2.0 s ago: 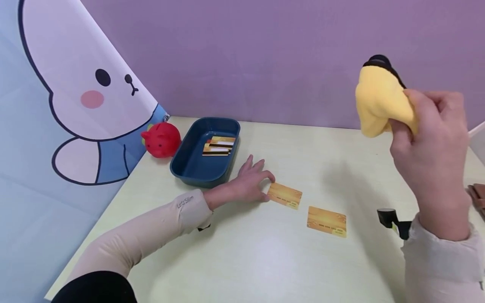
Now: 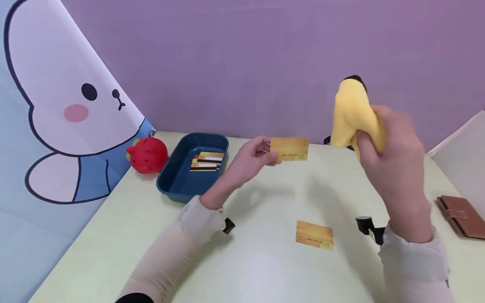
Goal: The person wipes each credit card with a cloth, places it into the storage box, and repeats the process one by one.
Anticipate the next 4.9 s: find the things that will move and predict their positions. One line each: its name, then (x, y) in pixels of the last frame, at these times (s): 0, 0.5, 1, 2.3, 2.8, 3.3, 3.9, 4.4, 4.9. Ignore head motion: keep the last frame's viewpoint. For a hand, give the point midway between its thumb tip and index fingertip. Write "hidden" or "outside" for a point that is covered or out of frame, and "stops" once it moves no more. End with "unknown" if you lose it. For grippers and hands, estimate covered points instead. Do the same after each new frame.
yellow and black cloth: (353, 114) (316, 126) (305, 134) (314, 126) (309, 129) (341, 122) (347, 117) (341, 116) (318, 126)
gold credit card: (289, 149) (295, 134) (286, 137) (288, 133) (286, 132) (293, 126) (289, 121) (285, 119) (291, 129)
left hand: (276, 151) (286, 130) (285, 133) (281, 129) (286, 131) (274, 122) (274, 125) (271, 121) (283, 129)
right hand: (365, 122) (324, 135) (309, 150) (328, 138) (316, 144) (350, 133) (362, 128) (355, 128) (329, 138)

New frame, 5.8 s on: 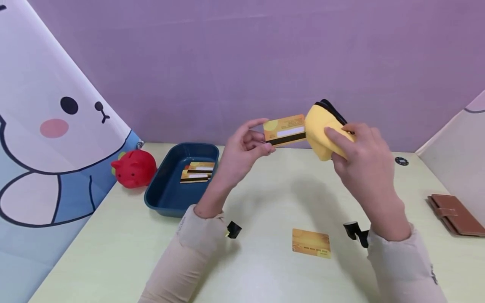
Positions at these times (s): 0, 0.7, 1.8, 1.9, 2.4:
yellow and black cloth: (325, 130) (313, 130) (309, 135) (312, 134) (342, 126)
left hand: (269, 133) (273, 138) (279, 140) (278, 140) (262, 129)
right hand: (333, 141) (325, 143) (318, 147) (320, 146) (353, 135)

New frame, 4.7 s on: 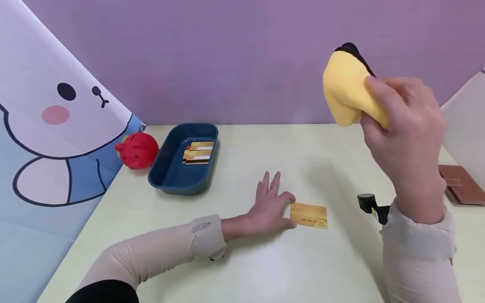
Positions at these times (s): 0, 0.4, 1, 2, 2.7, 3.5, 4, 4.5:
yellow and black cloth: hidden (347, 85) (346, 88) (347, 86) (330, 92) (305, 105) (297, 113) (327, 105)
gold credit card: (308, 215) (309, 215) (312, 218) (312, 215) (291, 116) (285, 114) (279, 116) (287, 109)

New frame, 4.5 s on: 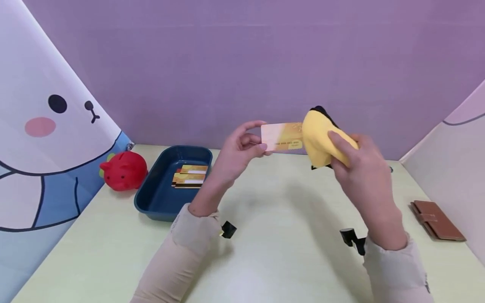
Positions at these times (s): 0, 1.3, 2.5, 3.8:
yellow and black cloth: (323, 136) (297, 143) (335, 131) (301, 140)
gold credit card: (283, 137) (276, 146) (275, 134) (276, 142)
left hand: (265, 135) (275, 144) (262, 137) (273, 141)
right hand: (333, 146) (309, 155) (349, 139) (313, 153)

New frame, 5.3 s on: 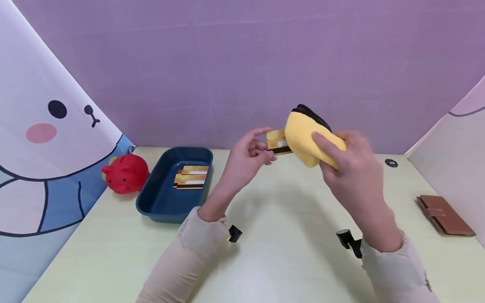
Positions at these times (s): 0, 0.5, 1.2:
yellow and black cloth: (307, 136) (296, 142) (333, 133)
right hand: (320, 148) (307, 154) (340, 141)

